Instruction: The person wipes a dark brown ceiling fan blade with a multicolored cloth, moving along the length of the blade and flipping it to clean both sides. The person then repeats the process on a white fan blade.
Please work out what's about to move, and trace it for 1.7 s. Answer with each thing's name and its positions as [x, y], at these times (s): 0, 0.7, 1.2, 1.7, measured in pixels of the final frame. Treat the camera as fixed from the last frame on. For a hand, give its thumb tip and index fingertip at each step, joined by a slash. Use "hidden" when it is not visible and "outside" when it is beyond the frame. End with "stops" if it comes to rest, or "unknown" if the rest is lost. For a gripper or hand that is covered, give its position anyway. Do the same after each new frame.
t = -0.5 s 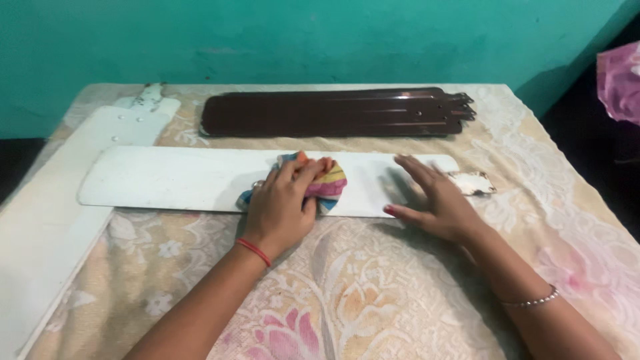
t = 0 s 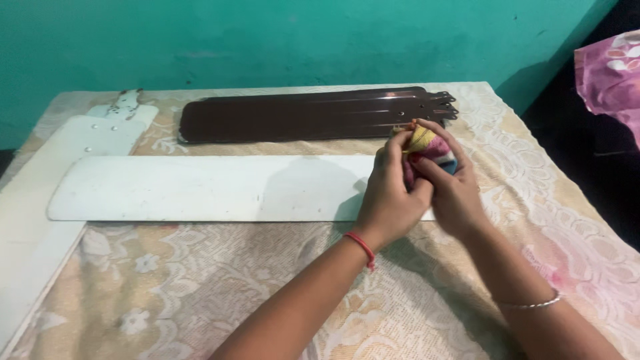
multicolored cloth: [428, 153] [443, 174] [441, 175] [449, 178]
left hand: [425, 178]/[407, 131] [427, 241]/[384, 163] stops
right hand: [414, 161]/[420, 117] [443, 191]/[430, 156] [413, 184]/[414, 164] [443, 181]/[429, 176]

